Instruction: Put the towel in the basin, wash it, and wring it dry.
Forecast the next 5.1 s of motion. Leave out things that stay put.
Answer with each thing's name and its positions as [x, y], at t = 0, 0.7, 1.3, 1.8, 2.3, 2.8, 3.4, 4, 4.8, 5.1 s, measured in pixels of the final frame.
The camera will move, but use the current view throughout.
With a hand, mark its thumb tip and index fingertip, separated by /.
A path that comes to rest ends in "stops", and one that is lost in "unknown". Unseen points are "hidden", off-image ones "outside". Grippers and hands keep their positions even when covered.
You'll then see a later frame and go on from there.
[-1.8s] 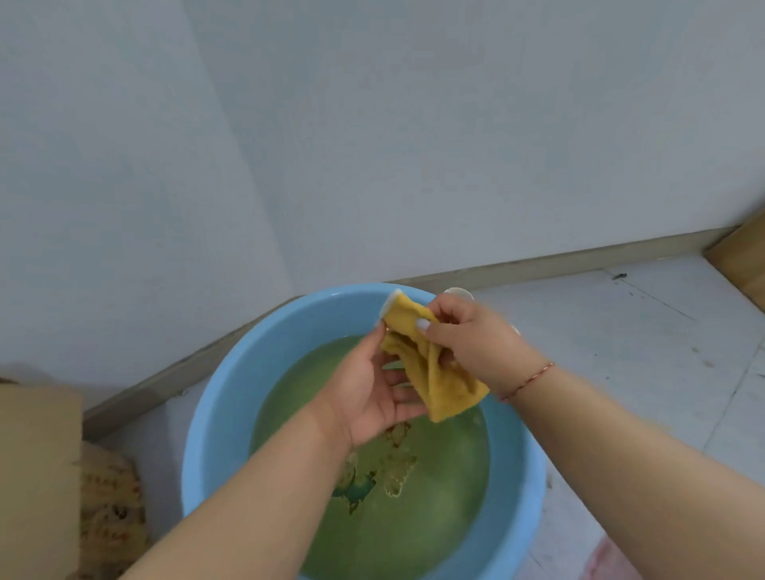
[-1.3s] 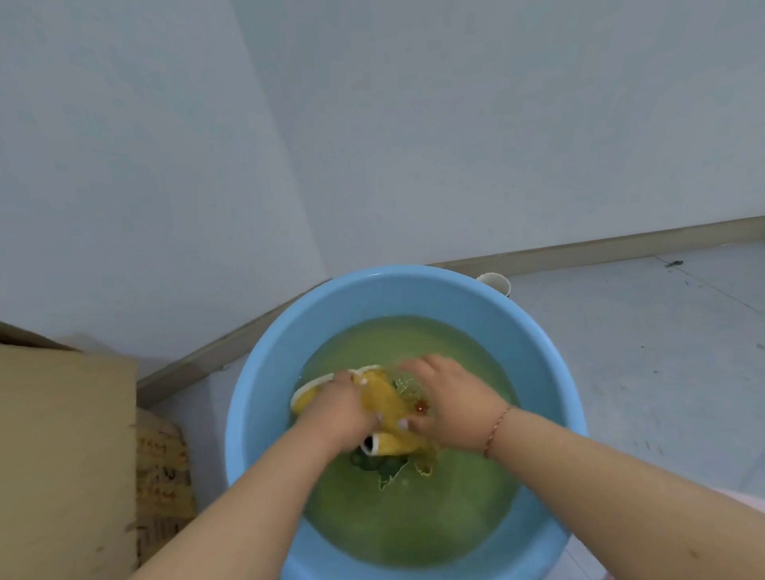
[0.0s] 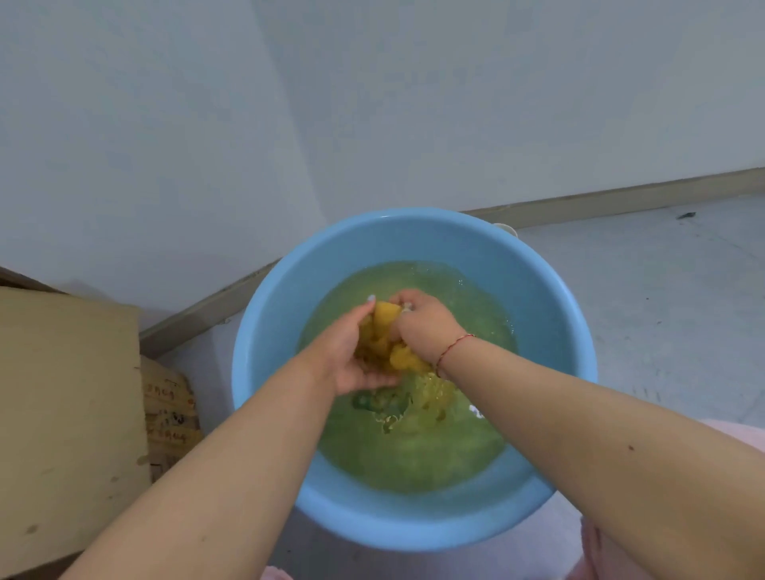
yellow towel with white trim: [382, 337] [403, 356] [382, 339] [394, 358] [418, 277] [427, 312] [412, 341] [406, 304] [408, 357] [419, 293]
left hand: [387, 299]/[403, 320] [377, 328]/[380, 341] [401, 285]/[416, 305] [363, 332]/[351, 319] [419, 322]/[410, 290] [421, 267]/[444, 266] [393, 351]/[405, 347] [393, 280]/[395, 296] [419, 383]/[414, 375] [404, 303]/[383, 258]
right hand: [394, 325]/[380, 309] [438, 317]/[474, 307] [373, 282]/[393, 313] [411, 370]/[430, 310] [437, 274]/[424, 265] [394, 302]/[391, 315] [428, 359]/[415, 335] [409, 336]/[414, 321] [433, 356]/[422, 341] [405, 321]/[419, 321]

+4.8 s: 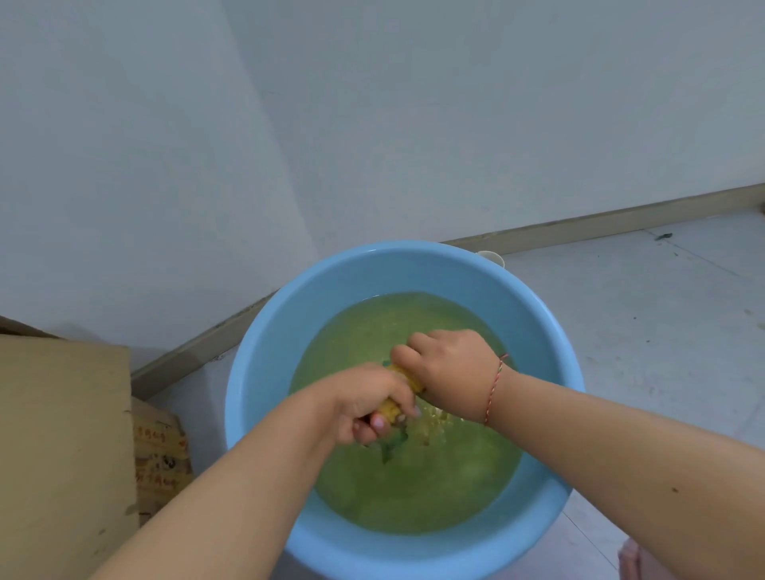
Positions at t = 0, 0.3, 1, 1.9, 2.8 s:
yellow towel with white trim: [400, 389] [408, 324] [408, 358] [401, 336] [421, 199]
left hand: [412, 415]/[406, 407] [392, 336]/[372, 292] [379, 356]/[389, 359] [392, 364]/[397, 340] [346, 163]/[380, 180]
right hand: [425, 386]/[413, 371] [395, 353]/[409, 352] [416, 372]/[410, 352] [419, 346]/[410, 320] [465, 197]/[454, 178]

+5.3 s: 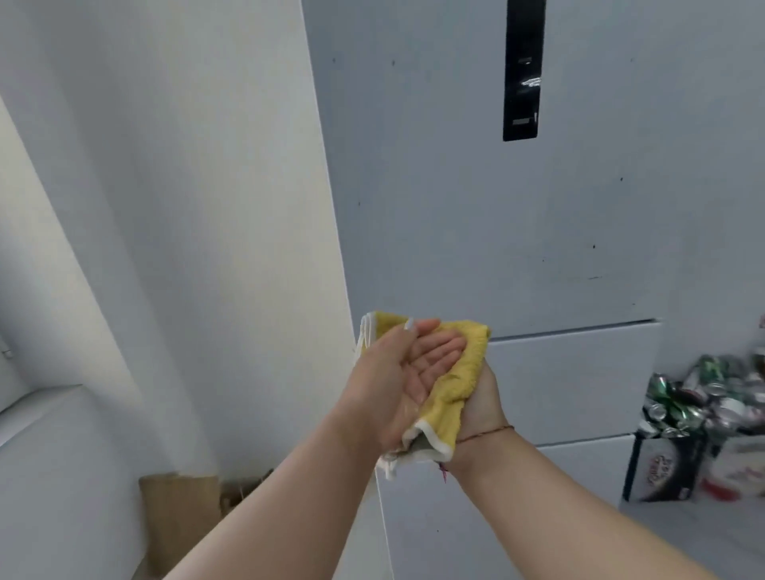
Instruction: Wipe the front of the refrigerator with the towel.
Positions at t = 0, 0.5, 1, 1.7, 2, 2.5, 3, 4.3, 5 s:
yellow towel with white trim: [452, 385] [524, 221] [595, 41] outside outside outside outside outside outside
left hand: [420, 324]/[447, 330] [407, 201]/[421, 199] [333, 74]/[337, 66] outside/[316, 7] outside/[298, 5] outside/[309, 10] outside/[287, 12] outside outside
right hand: [462, 330]/[421, 333] [544, 204]/[551, 212] outside/[614, 5] outside outside outside [306, 21]/outside outside outside

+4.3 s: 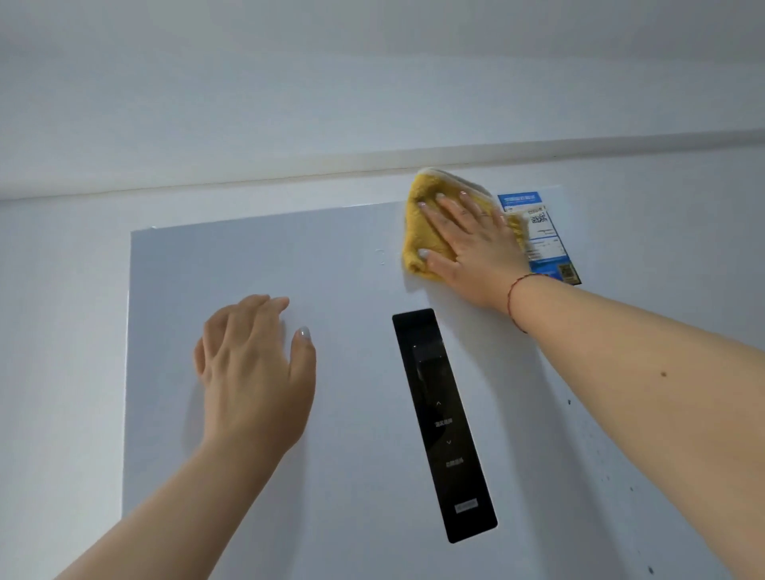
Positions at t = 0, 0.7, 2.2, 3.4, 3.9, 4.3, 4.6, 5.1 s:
yellow towel with white trim: [457, 225] [469, 263] [597, 384] [645, 486] outside [629, 578] outside outside
left hand: [294, 331]/[282, 304] [358, 324]/[342, 293] [368, 357]/[357, 328] [410, 398]/[397, 372] [378, 431]/[365, 404] [349, 461]/[340, 425] [276, 493]/[283, 462] [195, 518]/[229, 502]
right hand: [422, 248]/[423, 199] [428, 294]/[429, 242] [554, 372]/[611, 347] [598, 495]/[631, 443] outside outside/[593, 539] outside outside/[274, 575]

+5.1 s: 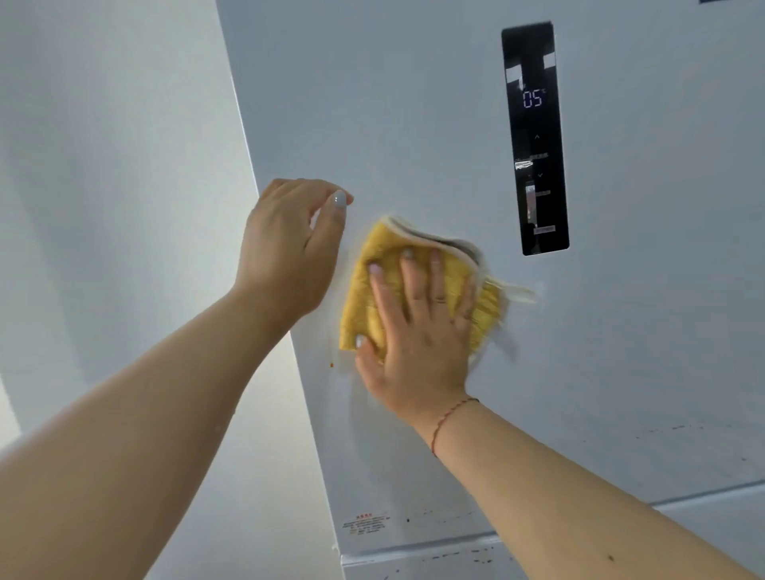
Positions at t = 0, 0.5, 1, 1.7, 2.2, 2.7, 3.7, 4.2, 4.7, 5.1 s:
yellow towel with white trim: [412, 289] [346, 361] [556, 326] [360, 463] [471, 469] [688, 415] [598, 491] [446, 513] [367, 529] outside
left hand: [330, 191]/[348, 197] [323, 226]/[343, 230] [369, 307]/[375, 314] [345, 339]/[356, 340] [440, 347]/[442, 348] [540, 349]/[534, 353] [435, 371]/[437, 372] [345, 403]/[352, 408] [326, 408]/[334, 414] [297, 429]/[314, 438]
right hand: [364, 332]/[381, 263] [342, 414]/[303, 377] [514, 360]/[522, 300] [341, 498]/[310, 467] [471, 501]/[441, 474] [644, 438]/[645, 394] [556, 475]/[614, 467] [406, 503]/[469, 490] [333, 543]/[381, 501] outside/[268, 575]

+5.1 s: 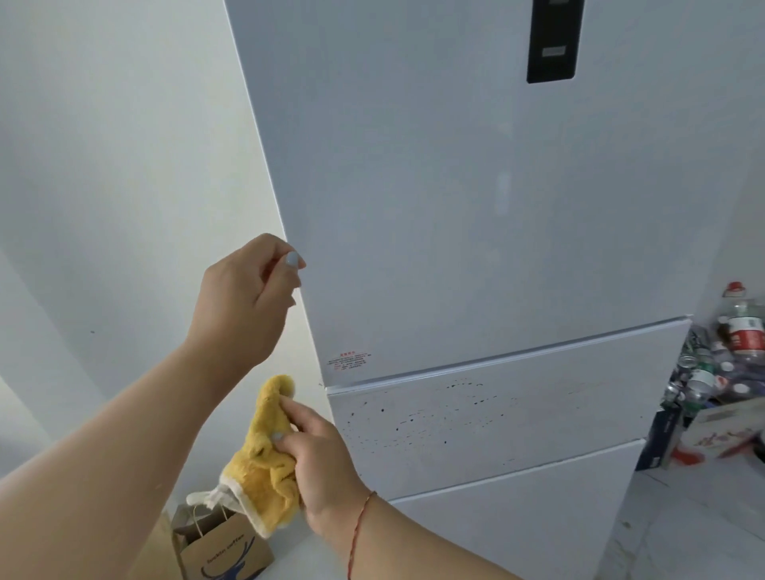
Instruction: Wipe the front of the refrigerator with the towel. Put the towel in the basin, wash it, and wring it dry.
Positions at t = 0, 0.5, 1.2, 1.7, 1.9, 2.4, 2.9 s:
yellow towel with white trim: [263, 464] [374, 434] [329, 461] [176, 556] outside hidden hidden
left hand: [285, 255]/[302, 268] [293, 336]/[301, 349] [272, 434]/[279, 433] outside outside unknown
right hand: [273, 437]/[261, 396] [414, 397]/[360, 390] [388, 386]/[321, 404] [231, 460]/[164, 495] outside unknown

